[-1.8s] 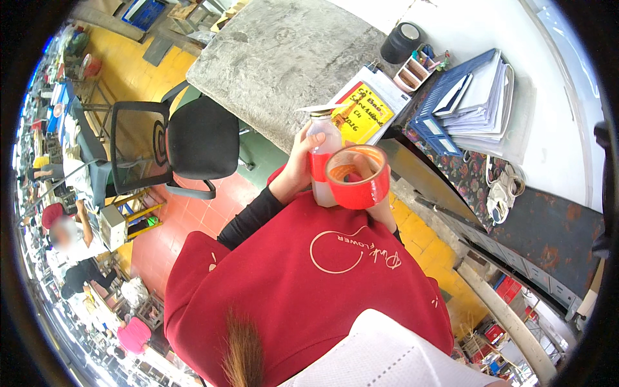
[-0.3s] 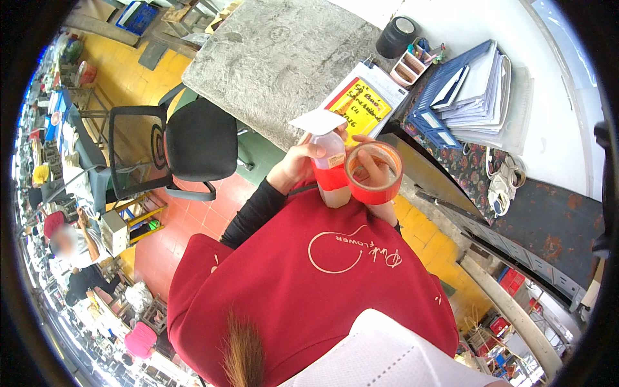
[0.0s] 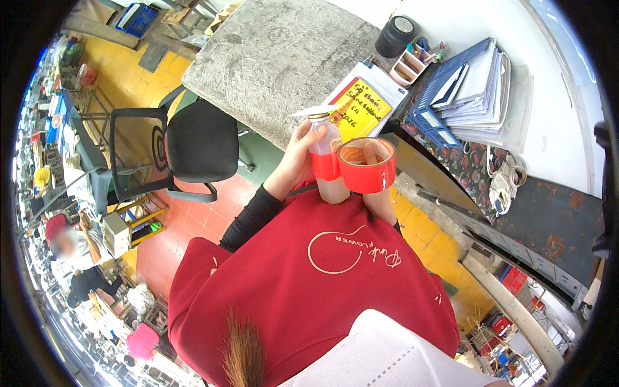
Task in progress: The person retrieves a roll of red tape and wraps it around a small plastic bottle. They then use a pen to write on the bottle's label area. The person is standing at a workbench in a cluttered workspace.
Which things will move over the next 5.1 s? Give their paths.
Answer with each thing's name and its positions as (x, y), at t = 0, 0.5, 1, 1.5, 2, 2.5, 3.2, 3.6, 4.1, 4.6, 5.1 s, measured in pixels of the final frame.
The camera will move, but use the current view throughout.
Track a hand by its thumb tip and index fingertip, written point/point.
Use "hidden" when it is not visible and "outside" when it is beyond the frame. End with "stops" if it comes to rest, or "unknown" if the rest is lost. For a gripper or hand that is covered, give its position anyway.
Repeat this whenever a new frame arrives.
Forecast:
small translucent plastic bottle: (326, 161) (326, 166) (322, 162) (323, 162) (328, 166) (311, 149) (283, 153) (291, 132) (305, 125) (307, 126) (293, 144)
roll of red tape: (367, 165) (368, 163) (366, 162) (363, 174) (371, 166) (351, 147) (316, 141) (322, 125) (334, 120) (333, 114) (315, 126)
left hand: (322, 130)/(329, 118) (320, 138)/(326, 120) (306, 132)/(332, 115) (329, 151)/(332, 121) (340, 171)/(338, 124) (322, 145)/(315, 121) (291, 144)/(278, 130) (299, 124)/(287, 113) (316, 119)/(304, 107) (317, 114)/(293, 107) (298, 129)/(279, 126)
right hand: (367, 151)/(356, 147) (371, 151)/(361, 149) (366, 151)/(358, 144) (372, 152)/(360, 148) (367, 155)/(367, 145) (354, 147)/(346, 137) (405, 59)/(418, 55) (415, 56)/(420, 56) (416, 49)/(414, 46) (415, 36)/(417, 37) (417, 32)/(420, 32)

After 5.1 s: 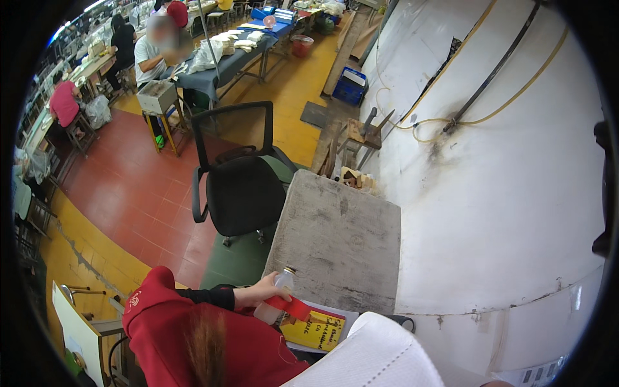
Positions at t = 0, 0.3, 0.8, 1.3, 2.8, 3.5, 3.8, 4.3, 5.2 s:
small translucent plastic bottle: (276, 296) (278, 298) (281, 297) (282, 304) (305, 295) (301, 289) (295, 305) (285, 290) (286, 340)
roll of red tape: (297, 309) (299, 311) (303, 312) (301, 325) (330, 314) (327, 311) (307, 332) (331, 328) (324, 327)
slim metal cutting tool: hidden hidden hidden (390, 381) (308, 336) (320, 353) (322, 338) (337, 335) (309, 369)
left hand: (290, 298)/(284, 278) (293, 302)/(289, 280) (294, 301)/(294, 281) (293, 310)/(299, 295) (319, 290)/(325, 277) (314, 282)/(319, 277) (309, 306)/(316, 300) (295, 282)/(312, 283) (287, 354)/(317, 333)
right hand: (408, 333)/(410, 334) (409, 335)/(411, 336) (421, 350)/(423, 353) (373, 385)/(391, 381) (305, 339)/(290, 349) (322, 353)/(321, 344) (302, 333)/(312, 334) (330, 328)/(329, 332) (310, 366)/(312, 361)

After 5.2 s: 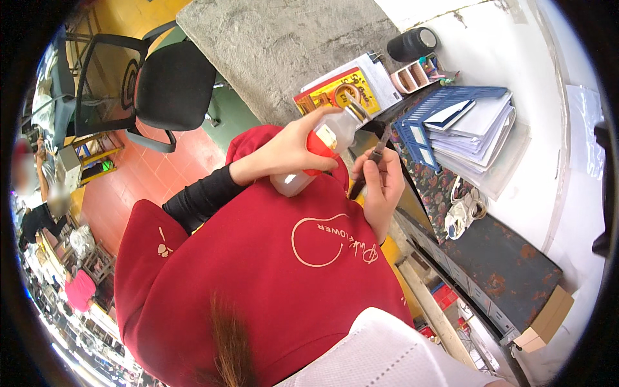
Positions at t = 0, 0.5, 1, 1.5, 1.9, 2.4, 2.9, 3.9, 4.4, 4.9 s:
small translucent plastic bottle: (317, 151) (313, 149) (313, 151) (315, 151) (319, 154) (320, 157) (319, 164) (319, 167) (320, 169) (322, 172)
slim metal cutting tool: (370, 163) (347, 159) (345, 163) (346, 163) (350, 153) (348, 154) (347, 159) (347, 164) (349, 168) (351, 173)
left hand: (333, 166)/(340, 110) (330, 170)/(326, 109) (334, 170)/(326, 112) (335, 170)/(327, 113) (341, 174)/(330, 120) (340, 181)/(333, 123) (336, 187)/(334, 132) (332, 190)/(334, 136) (330, 194)/(335, 139) (330, 196)/(338, 143)
right hand: (368, 159)/(365, 149) (345, 164)/(348, 153) (346, 166)/(349, 156) (347, 166)/(349, 158) (358, 157)/(360, 152) (354, 156)/(360, 155) (354, 165)/(359, 162) (356, 171)/(360, 165) (360, 173)/(362, 169) (368, 178)/(368, 176)

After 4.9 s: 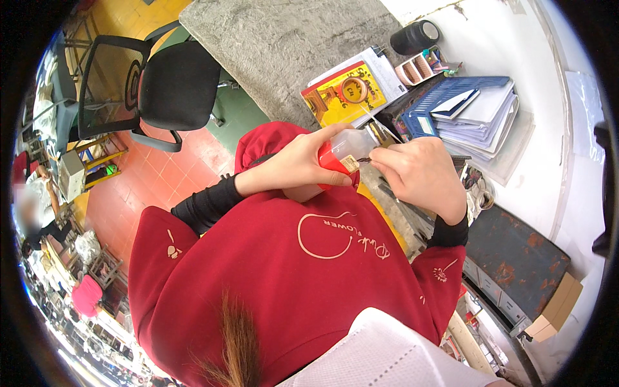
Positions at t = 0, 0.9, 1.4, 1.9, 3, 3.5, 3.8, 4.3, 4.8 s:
small translucent plastic bottle: (337, 161) (338, 158) (332, 136) (330, 141) (334, 149) (330, 140) (331, 142) (325, 142) (325, 143)
slim metal cutting tool: (367, 160) (371, 162) (382, 138) (369, 150) (356, 166) (373, 155) (364, 154) (346, 159) (368, 143)
left hand: (346, 184)/(351, 132) (348, 183)/(357, 130) (344, 156)/(330, 101) (342, 163)/(329, 99) (344, 172)/(331, 109) (341, 161)/(329, 101) (341, 162)/(330, 102) (337, 157)/(339, 118) (335, 162)/(340, 115)
right hand: (383, 164)/(383, 163) (387, 166)/(388, 160) (369, 136)/(375, 116) (353, 143)/(361, 133) (355, 142)/(360, 138) (349, 136)/(352, 126) (348, 138)/(354, 131) (338, 133)/(347, 132) (344, 133)/(356, 124)

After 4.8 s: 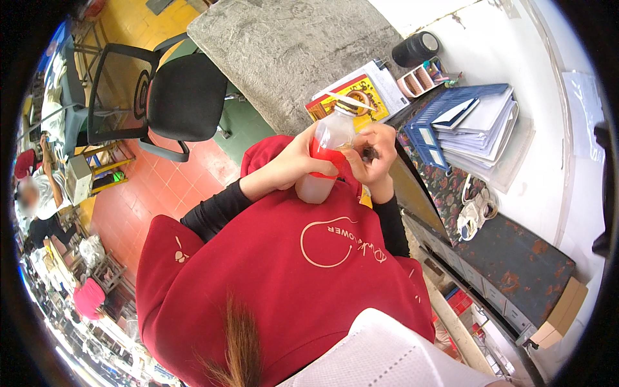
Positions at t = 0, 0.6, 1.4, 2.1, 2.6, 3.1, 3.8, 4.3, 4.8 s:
small translucent plastic bottle: (327, 155) (329, 155) (327, 151) (320, 154) (320, 159) (318, 160) (313, 158) (328, 170) (329, 167)
slim metal cutting tool: (368, 154) (365, 160) (382, 135) (353, 161) (349, 160) (345, 159) (389, 140) (358, 189) (373, 178)
left hand: (336, 172)/(341, 127) (339, 159)/(345, 126) (338, 152)/(339, 124) (331, 151)/(333, 127) (332, 162)/(334, 133) (330, 161)/(331, 131) (321, 158)/(327, 132) (342, 176)/(349, 141) (340, 169)/(349, 138)
right hand: (345, 145)/(356, 136) (341, 149)/(345, 146) (379, 152)/(384, 134) (362, 171)/(358, 151) (361, 172)/(347, 151) (360, 175)/(344, 151) (393, 162)/(388, 136) (360, 171)/(351, 162) (345, 161)/(347, 156)

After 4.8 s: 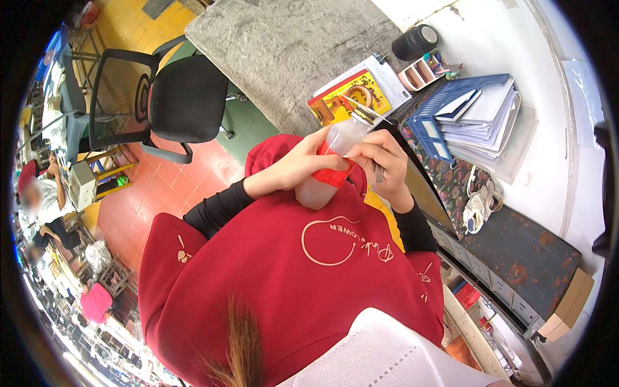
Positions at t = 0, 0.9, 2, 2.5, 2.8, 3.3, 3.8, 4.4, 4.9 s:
small translucent plastic bottle: (333, 162) (326, 154) (332, 160) (334, 163) (330, 156) (329, 154) (329, 154) (328, 156) (323, 147)
slim metal cutting tool: (378, 171) (357, 156) (363, 168) (373, 180) (368, 153) (355, 156) stops
left hand: (345, 163)/(352, 133) (337, 153)/(338, 127) (343, 163)/(347, 130) (344, 166)/(350, 136) (343, 155)/(346, 131) (342, 153)/(342, 127) (342, 154)/(341, 127) (342, 155)/(337, 127) (339, 150)/(322, 118)
right hand: (349, 155)/(351, 150) (364, 166)/(361, 149) (359, 168)/(354, 150) (347, 160)/(349, 155) (357, 155)/(370, 131) (358, 164)/(363, 156) stops

